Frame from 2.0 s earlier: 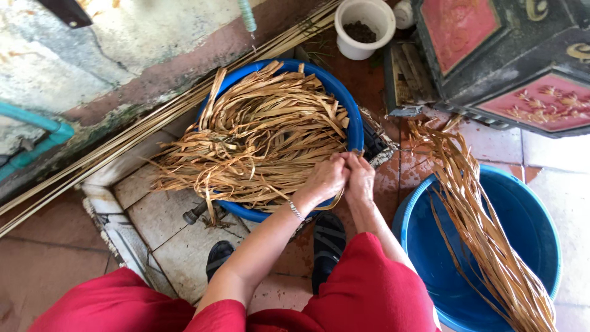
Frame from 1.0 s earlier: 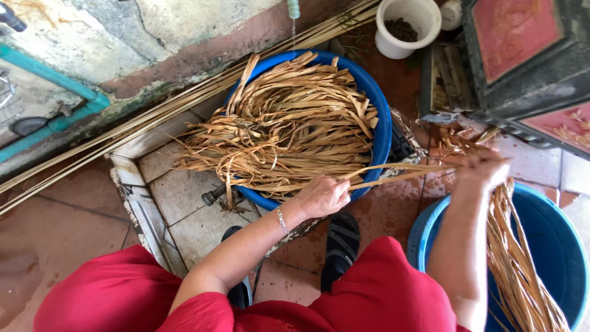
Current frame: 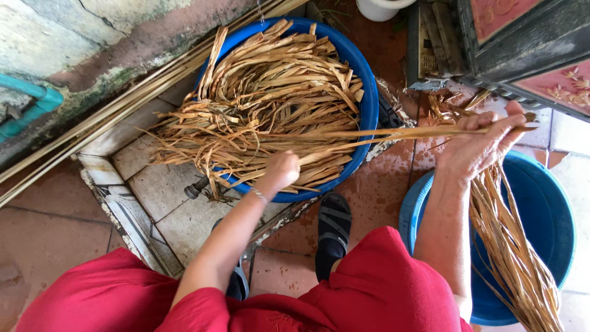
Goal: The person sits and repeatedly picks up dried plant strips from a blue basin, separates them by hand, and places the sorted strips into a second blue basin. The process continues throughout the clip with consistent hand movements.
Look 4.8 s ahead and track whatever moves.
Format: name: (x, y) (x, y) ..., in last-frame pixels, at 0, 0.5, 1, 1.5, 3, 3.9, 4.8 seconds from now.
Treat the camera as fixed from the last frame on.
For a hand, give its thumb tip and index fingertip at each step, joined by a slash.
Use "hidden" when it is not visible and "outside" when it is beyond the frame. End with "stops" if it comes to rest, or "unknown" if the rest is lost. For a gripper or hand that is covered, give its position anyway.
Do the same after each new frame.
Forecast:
bundle of dried plant strips: (406, 134) (366, 162) (366, 140) (352, 142) (377, 154) (404, 139) (404, 127)
left hand: (292, 166)/(292, 166) (319, 143)/(323, 146) (335, 149)/(333, 141) (341, 141)/(344, 143) (367, 168)/(360, 178) (312, 182)/(303, 190) (304, 156)/(305, 153)
right hand: (518, 119)/(509, 110) (375, 118)/(363, 113) (364, 124)/(361, 123) (351, 129)/(340, 123) (412, 121)/(408, 122) (515, 119)/(503, 107) (489, 117)/(472, 105)

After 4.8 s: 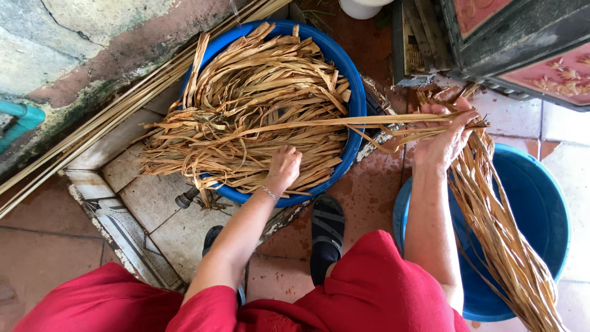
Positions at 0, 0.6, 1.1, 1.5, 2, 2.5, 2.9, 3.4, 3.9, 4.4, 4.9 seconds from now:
bundle of dried plant strips: (392, 126) (363, 153) (354, 163) (386, 146) (405, 140) (423, 123) (407, 127) (378, 150) (363, 149) stops
left hand: (295, 159)/(296, 156) (328, 146)/(334, 148) (359, 136)/(357, 148) (366, 169)/(357, 173) (330, 182)/(321, 188) (260, 141)/(266, 136) (297, 160)/(301, 147) (289, 143)/(289, 140) (318, 137)/(322, 134) (359, 126)/(366, 124) (363, 127)/(363, 140)
right hand: (475, 113)/(458, 101) (380, 110)/(369, 105) (374, 118)/(361, 123) (445, 118)/(442, 117) (503, 119)/(496, 116) (554, 109)/(538, 105) (484, 104)/(465, 102) (398, 106)/(397, 114) (366, 118)/(361, 107) (370, 119)/(357, 117) (381, 116)/(363, 117)

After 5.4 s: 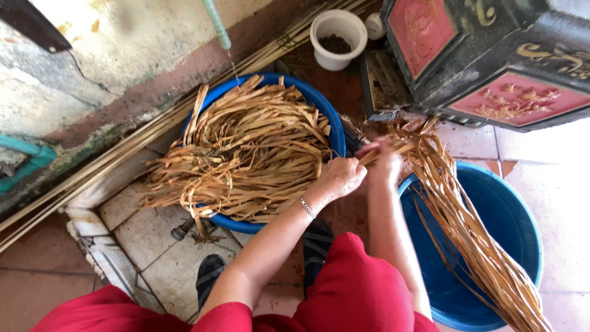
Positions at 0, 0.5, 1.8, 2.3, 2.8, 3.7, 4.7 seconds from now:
bundle of dried plant strips: (371, 155) (381, 162) (372, 157) (346, 176) (341, 184) (376, 163) (393, 146)
left hand: (360, 168)/(353, 179) (346, 197)/(340, 200) (293, 185)/(292, 184) (313, 165)/(316, 165) (345, 159)/(339, 170) (318, 197)/(311, 204) (301, 185)/(308, 176)
right hand: (392, 135)/(383, 136) (439, 135)/(434, 131) (421, 122)/(418, 126) (343, 141)/(338, 142) (348, 144)/(340, 148) (426, 128)/(426, 127) (464, 124)/(450, 120)

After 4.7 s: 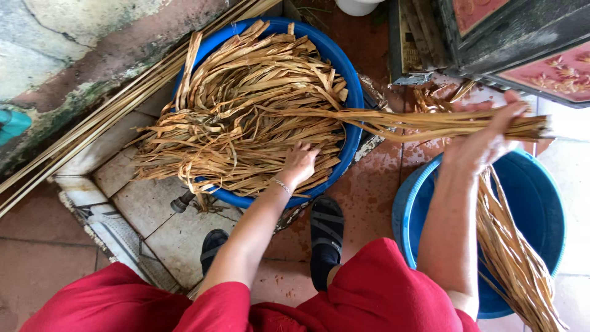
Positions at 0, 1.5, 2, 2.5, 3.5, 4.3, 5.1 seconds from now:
bundle of dried plant strips: (424, 124) (379, 69) (431, 90) (435, 95) (394, 125) (359, 109) (422, 87)
left hand: (311, 158)/(318, 148) (333, 92)/(337, 112) (312, 156)/(309, 170) (263, 152)/(268, 153) (302, 126)/(299, 126) (343, 65)/(355, 81) (342, 155)/(344, 171)
right hand: (523, 105)/(503, 97) outside outside/(490, 5) (563, 17)/(542, 21) (365, 79)/(367, 80) (355, 44)/(340, 57) outside/(474, 3)

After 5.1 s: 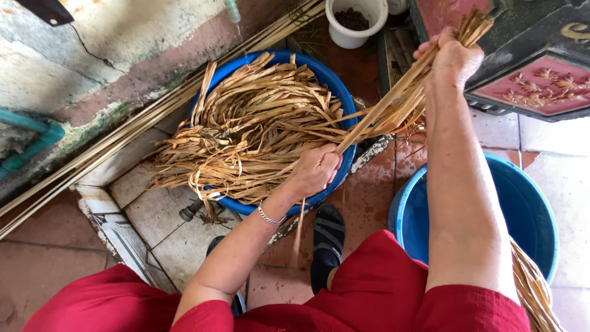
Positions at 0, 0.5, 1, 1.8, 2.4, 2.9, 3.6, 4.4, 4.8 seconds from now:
bundle of dried plant strips: (401, 97) (419, 114) (413, 101) (376, 114) (360, 108) (377, 94) (406, 107) (413, 95) (389, 73)
left hand: (334, 155)/(337, 169) (293, 184)/(291, 198) (279, 163)/(281, 161) (298, 128)/(302, 120) (336, 77)/(346, 82) (359, 88)/(362, 102) (320, 158)/(322, 170) (272, 179)/(272, 191) (273, 178)/(256, 144)
right hand: (447, 25)/(439, 32) (517, 43)/(502, 48) (482, 23)/(467, 34) (355, 64)/(358, 60) (342, 65)/(333, 71) (383, 37)/(382, 38) (458, 39)/(462, 31) (488, 10)/(485, 13) outside

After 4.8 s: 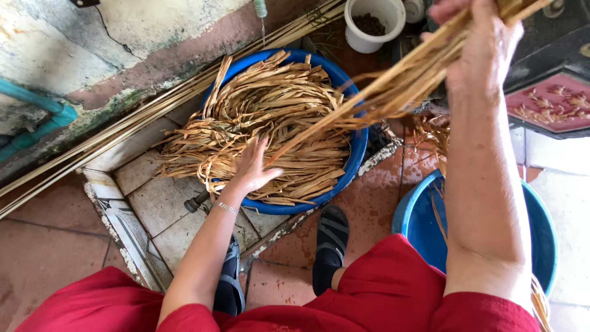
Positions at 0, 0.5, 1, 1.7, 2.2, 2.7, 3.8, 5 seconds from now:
bundle of dried plant strips: (410, 78) (383, 71) (305, 111) (283, 152) (296, 153) (383, 122) (494, 260) (481, 231)
left hand: (282, 175)/(268, 139) (352, 121)/(355, 127) (247, 136)/(243, 135) (257, 166)/(271, 150) (265, 167)/(262, 168) (279, 145)/(269, 143) (356, 167)/(358, 159) (308, 166)/(307, 159)
right hand: outside/(461, 9) outside (355, 81)/(352, 77) (304, 155)/(287, 144) (327, 149)/(333, 139) (476, 94)/(474, 97) outside (497, 283)/(509, 250)

